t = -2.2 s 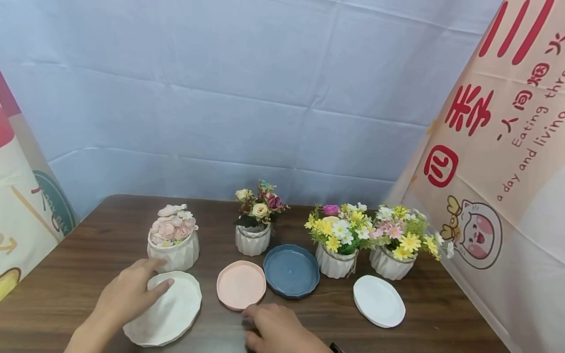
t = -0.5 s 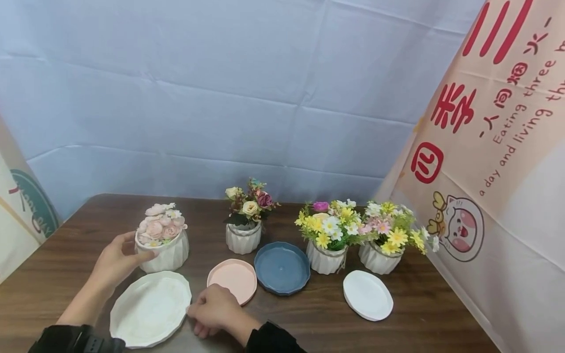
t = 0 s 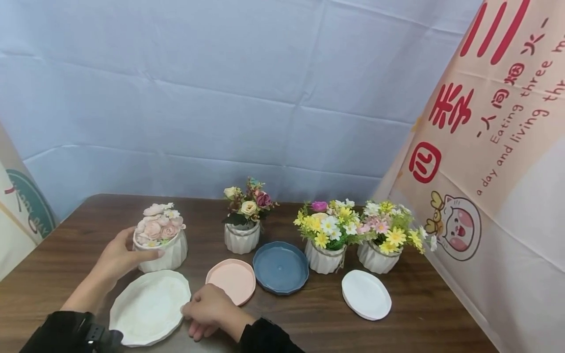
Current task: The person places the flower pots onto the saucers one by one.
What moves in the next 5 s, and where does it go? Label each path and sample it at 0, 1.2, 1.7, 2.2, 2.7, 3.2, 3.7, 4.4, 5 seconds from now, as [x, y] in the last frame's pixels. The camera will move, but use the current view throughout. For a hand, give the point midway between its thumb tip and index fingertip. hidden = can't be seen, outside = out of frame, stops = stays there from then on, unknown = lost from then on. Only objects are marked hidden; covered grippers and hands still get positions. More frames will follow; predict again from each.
white pot with pale pink roses: [161, 239] [160, 240] [155, 241] [148, 237] [145, 253] [150, 273] [151, 287] stops
left hand: [155, 239] [157, 238] [151, 238] [143, 235] [139, 251] [143, 272] [143, 286] stops

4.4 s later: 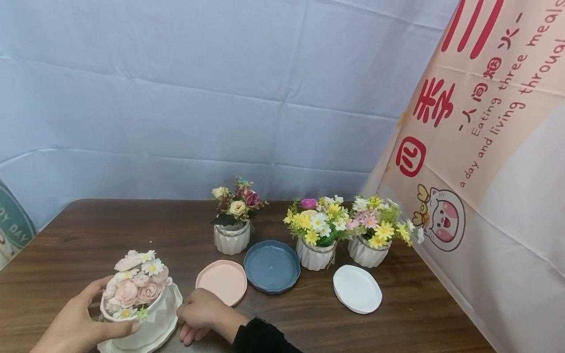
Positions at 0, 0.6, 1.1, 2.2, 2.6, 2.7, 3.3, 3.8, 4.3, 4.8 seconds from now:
white pot with pale pink roses: [139, 297] [137, 295] [124, 286] [112, 262] stops
large white faceted saucer: [139, 322] [138, 319] [126, 309] [117, 285] stops
left hand: [132, 298] [130, 296] [115, 285] [108, 263] [106, 263] [106, 263] [98, 271] [89, 296] unknown
right hand: [188, 322] [185, 319] [169, 310] [152, 291] [152, 291] [152, 291] [153, 318] [156, 323] [169, 316] [191, 302]

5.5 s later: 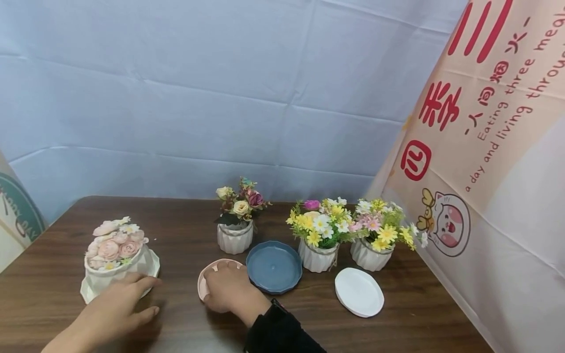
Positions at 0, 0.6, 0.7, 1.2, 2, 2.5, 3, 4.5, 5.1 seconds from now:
pink saucer: [222, 282] [222, 282] [222, 282] [222, 282] [222, 282] [223, 284] [222, 284] [212, 282] [199, 274]
left hand: [168, 297] [192, 292] [195, 291] [204, 287] [208, 283] [208, 283] [206, 284] [195, 276] [182, 274]
right hand: [213, 286] [232, 279] [234, 276] [245, 266] [252, 240] [247, 229] [240, 233] stops

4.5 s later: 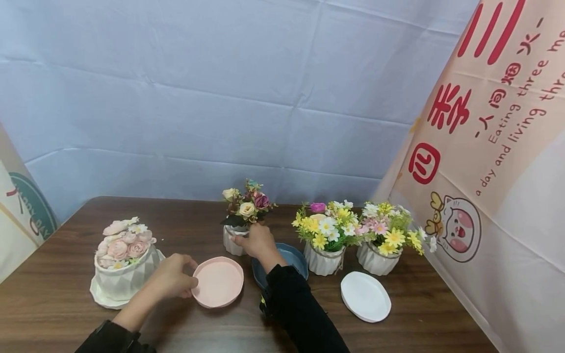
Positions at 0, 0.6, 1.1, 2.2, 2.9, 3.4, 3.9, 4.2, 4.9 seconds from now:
pink saucer: [217, 282] [205, 275] [201, 272] stops
white pot with cream and purple roses: [242, 224] [242, 224] [242, 224] [237, 219] [218, 231] [199, 243] [197, 249] [199, 249] [197, 244]
left hand: [201, 277] [188, 274] [184, 279] [184, 277] [183, 277] [183, 270] [182, 271] stops
right hand: [247, 236] [247, 235] [246, 235] [246, 225] [226, 239] [210, 250] [209, 254] stops

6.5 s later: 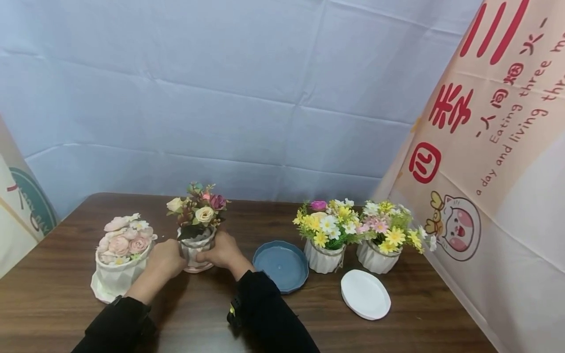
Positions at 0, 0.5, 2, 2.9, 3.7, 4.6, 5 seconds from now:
left hand: [185, 261] [189, 264] [206, 272] [231, 286] [256, 285] [264, 283] [270, 281]
right hand: [210, 245] [213, 253] [242, 257] [266, 265] [287, 269] [315, 266] [329, 270]

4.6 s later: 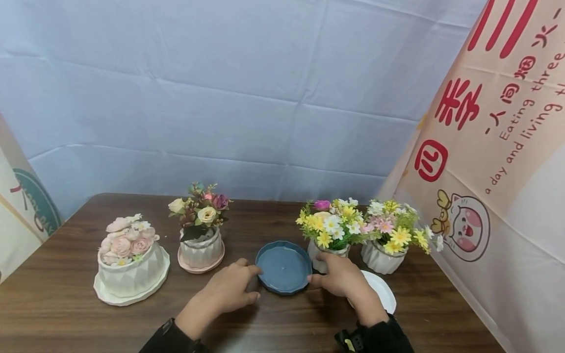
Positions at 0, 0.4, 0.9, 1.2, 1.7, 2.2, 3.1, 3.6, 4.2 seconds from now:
blue saucer: [283, 267] [283, 267] [283, 267] [283, 267] [284, 268] [284, 267] [284, 265] [282, 265] [269, 254]
left hand: [267, 284] [273, 282] [265, 273] [264, 273] [265, 266] [263, 271] [265, 265] [262, 265] [250, 261]
right hand: [319, 267] [333, 271] [348, 263] [344, 256] [337, 246] stops

